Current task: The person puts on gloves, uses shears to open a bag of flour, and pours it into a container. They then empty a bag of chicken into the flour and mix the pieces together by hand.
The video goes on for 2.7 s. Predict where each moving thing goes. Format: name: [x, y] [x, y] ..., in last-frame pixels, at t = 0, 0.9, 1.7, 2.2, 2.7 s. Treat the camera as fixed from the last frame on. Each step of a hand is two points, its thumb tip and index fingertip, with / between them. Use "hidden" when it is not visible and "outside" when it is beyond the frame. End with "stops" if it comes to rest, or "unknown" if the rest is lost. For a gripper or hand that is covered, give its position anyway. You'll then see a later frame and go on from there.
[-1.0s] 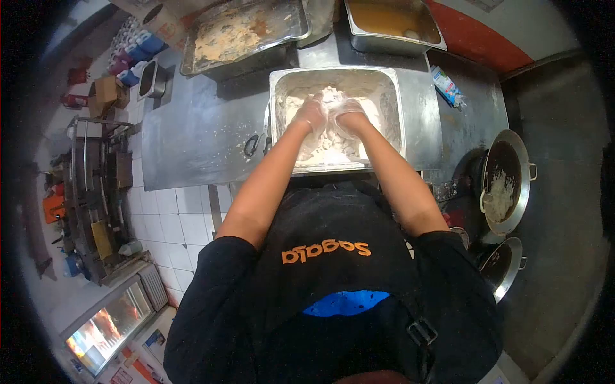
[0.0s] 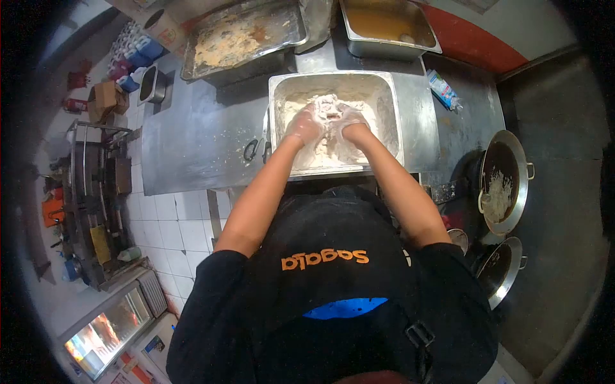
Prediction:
flour-coated chicken pieces: [328, 111] [330, 120] [328, 121] [326, 120] [331, 129]
left hand: [324, 121]/[315, 103] [319, 113]/[312, 103] [310, 112]/[305, 104] [319, 114]/[313, 104] [320, 120]/[310, 110]
right hand: [333, 121]/[334, 110] [345, 103]/[342, 97] [351, 99]/[349, 92] [332, 112]/[330, 109] [355, 115]/[352, 110]

